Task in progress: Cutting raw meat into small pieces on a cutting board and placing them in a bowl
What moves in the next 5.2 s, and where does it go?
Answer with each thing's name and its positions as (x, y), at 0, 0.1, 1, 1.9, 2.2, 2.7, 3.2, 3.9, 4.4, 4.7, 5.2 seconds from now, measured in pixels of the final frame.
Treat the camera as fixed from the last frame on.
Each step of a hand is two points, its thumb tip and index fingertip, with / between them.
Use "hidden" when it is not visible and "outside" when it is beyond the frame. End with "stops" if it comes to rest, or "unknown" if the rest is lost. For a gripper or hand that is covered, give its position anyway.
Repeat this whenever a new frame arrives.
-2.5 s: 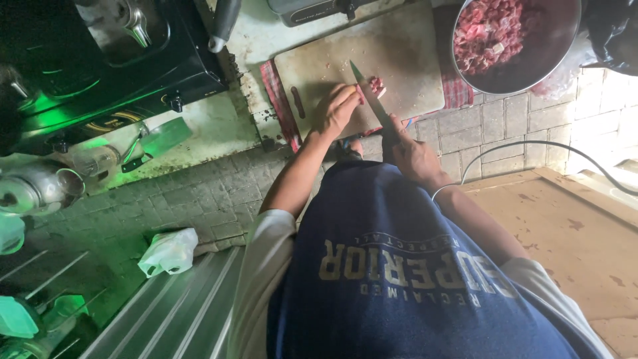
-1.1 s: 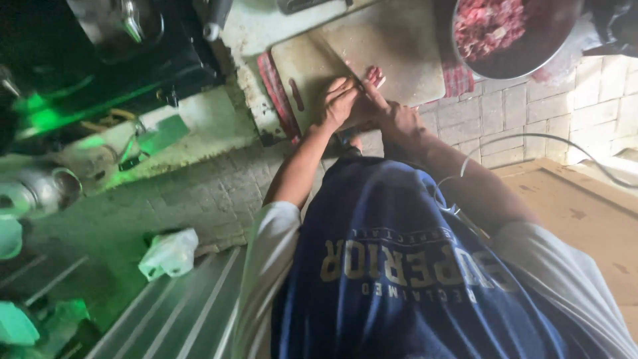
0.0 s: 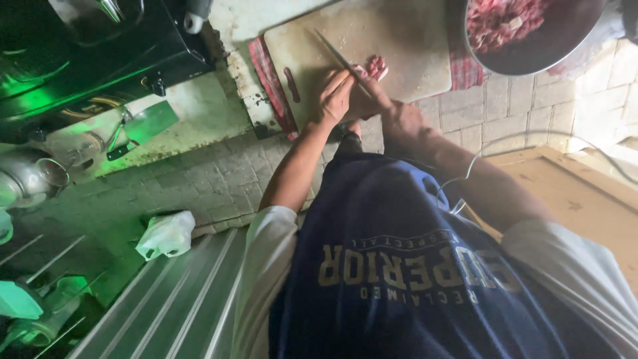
kitchen knife: (349, 68) (352, 72) (336, 58) (405, 84) (418, 96) (410, 94) (380, 99) (372, 102) (369, 88) (383, 90) (423, 99)
left hand: (352, 82)/(357, 76) (352, 83)/(357, 76) (349, 83)/(352, 78) (347, 76)/(356, 66) (352, 71)/(349, 70) (370, 81)/(366, 83) (360, 87)/(358, 82) (357, 88)/(358, 84) (357, 84)/(360, 77) (352, 81)/(351, 70) (385, 86)/(380, 80)
right hand: (407, 129)/(389, 96) (411, 134)/(392, 103) (383, 111)/(362, 83) (420, 136)/(417, 90) (422, 147)/(426, 100) (421, 143)/(426, 100) (411, 151)/(401, 116) (403, 153)/(388, 114) (403, 138)/(389, 106) (417, 141)/(406, 104) (436, 150)/(436, 107)

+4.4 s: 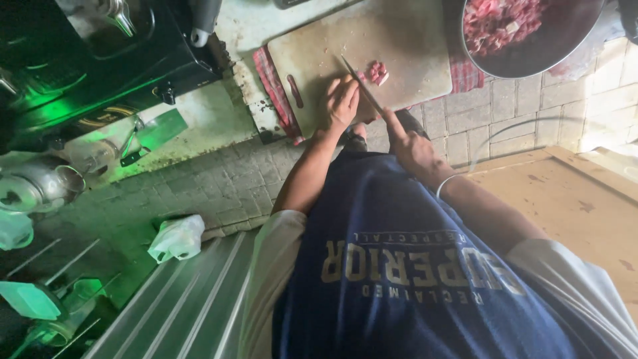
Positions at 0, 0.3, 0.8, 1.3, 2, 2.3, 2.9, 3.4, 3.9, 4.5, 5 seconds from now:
kitchen knife: (368, 93) (381, 96) (422, 104) (399, 106) (354, 120) (344, 109) (356, 112) (389, 103) (370, 108) (474, 114) outside
small pieces of raw meat: (373, 74) (367, 76) (376, 79) (357, 82) (356, 84) (358, 80) (356, 81) (364, 75) (348, 77) (446, 23) hidden
left hand: (357, 89)/(359, 82) (351, 86)/(349, 76) (383, 91)/(378, 85) (338, 95)/(337, 87) (339, 107)/(341, 99) (341, 103)/(342, 95) (334, 100)/(338, 98) (355, 88)/(355, 67) (359, 85)/(349, 65) (453, 39)/(444, 10) outside
right hand: (402, 141)/(388, 109) (415, 144)/(404, 108) (434, 152)/(434, 110) (421, 153)/(418, 115) (404, 154)/(377, 132) (386, 144)/(357, 119) (402, 151)/(377, 120) (402, 145)/(400, 104) (387, 149)/(383, 110) (482, 179)/(491, 134) (590, 159)/outside

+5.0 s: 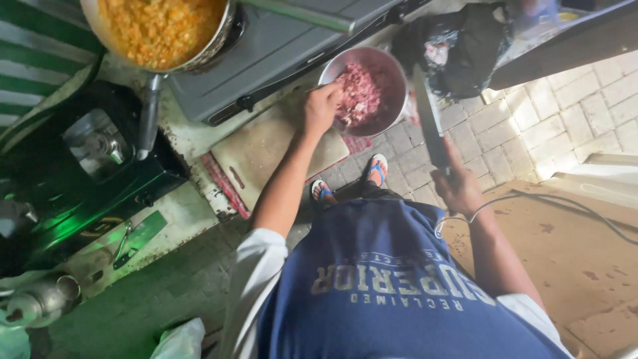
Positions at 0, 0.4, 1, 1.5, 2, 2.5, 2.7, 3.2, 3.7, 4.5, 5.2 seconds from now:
kitchen knife: (430, 120) (492, 51) outside outside outside stops
metal bowl of chopped meat: (364, 92) (364, 92) (317, 130) (274, 141) stops
clear plastic bag: (412, 105) (412, 105) (412, 105) (412, 105) (397, 83) (392, 97) (393, 95) (389, 95) (391, 97) (390, 104) (383, 107)
left hand: (341, 90)/(344, 85) (320, 110)/(303, 113) (307, 164)/(309, 161) (322, 140)/(321, 133) (377, 90)/(370, 79) (390, 91)/(388, 72) (395, 85)/(388, 60) (361, 77)/(369, 69) (390, 91)/(388, 63) (368, 92)/(360, 87) (376, 106)/(359, 92)
right hand: (433, 176)/(443, 140) (484, 106)/(495, 81) (523, 45)/(515, 16) (501, 30)/(499, 11) (433, 104)/(423, 88) (427, 97)/(424, 69) (432, 107)/(429, 81) (432, 108)/(429, 86) (431, 105)/(428, 82) (422, 109)/(422, 84) (418, 98)/(417, 88)

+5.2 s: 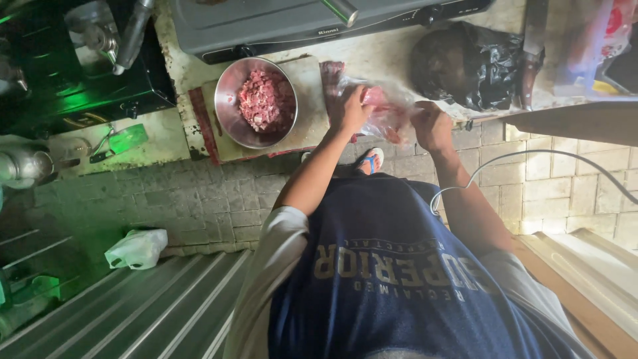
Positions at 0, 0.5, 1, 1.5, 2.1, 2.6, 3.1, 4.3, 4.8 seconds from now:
kitchen knife: (533, 48) (533, 48) (533, 48) (533, 48) (533, 48) (541, 37) (555, 42) (347, 104) (344, 128)
clear plastic bag: (381, 110) (379, 98) (375, 97) (365, 92) stops
slab of raw meat: (374, 98) (354, 91) (327, 94) (255, 113) (256, 116) (261, 120) (250, 119) (261, 110) (254, 117)
left hand: (373, 106)/(362, 85) (354, 95)/(348, 84) (326, 101)/(316, 84) (258, 116)/(235, 101) (260, 113)/(257, 104) (260, 116)/(257, 108) (241, 113)/(234, 110) (269, 125)/(252, 100) (263, 125)/(247, 101)
right hand: (413, 116)/(416, 104) (429, 90)/(425, 80) (423, 83)/(421, 76) (420, 102)/(429, 77) (439, 111)/(446, 97) (537, 94)/(548, 64) (552, 81)/(559, 66) (356, 153)/(360, 130) (363, 164)/(365, 151)

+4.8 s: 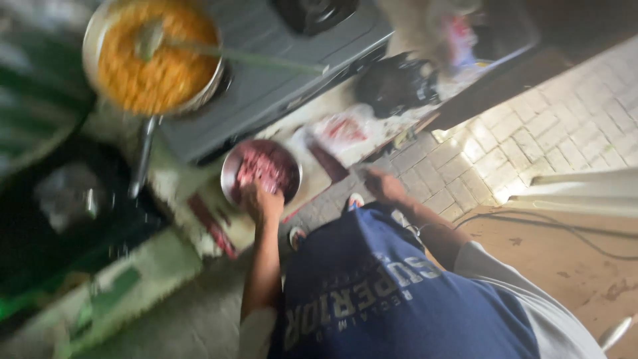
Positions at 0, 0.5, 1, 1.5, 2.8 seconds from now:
kitchen knife: (339, 165) (364, 143) (403, 163) (346, 113) (305, 143)
slab of raw meat: (265, 186) (266, 185) (262, 182) (264, 184) (255, 196)
left hand: (275, 189)/(255, 176) (272, 191)/(253, 177) (272, 184)/(260, 180) (272, 191)/(244, 172) (243, 194)/(238, 191)
right hand: (369, 184)/(365, 174) (387, 172)/(383, 158) (405, 175)/(400, 162) (381, 131)/(371, 120) (335, 159)/(326, 155)

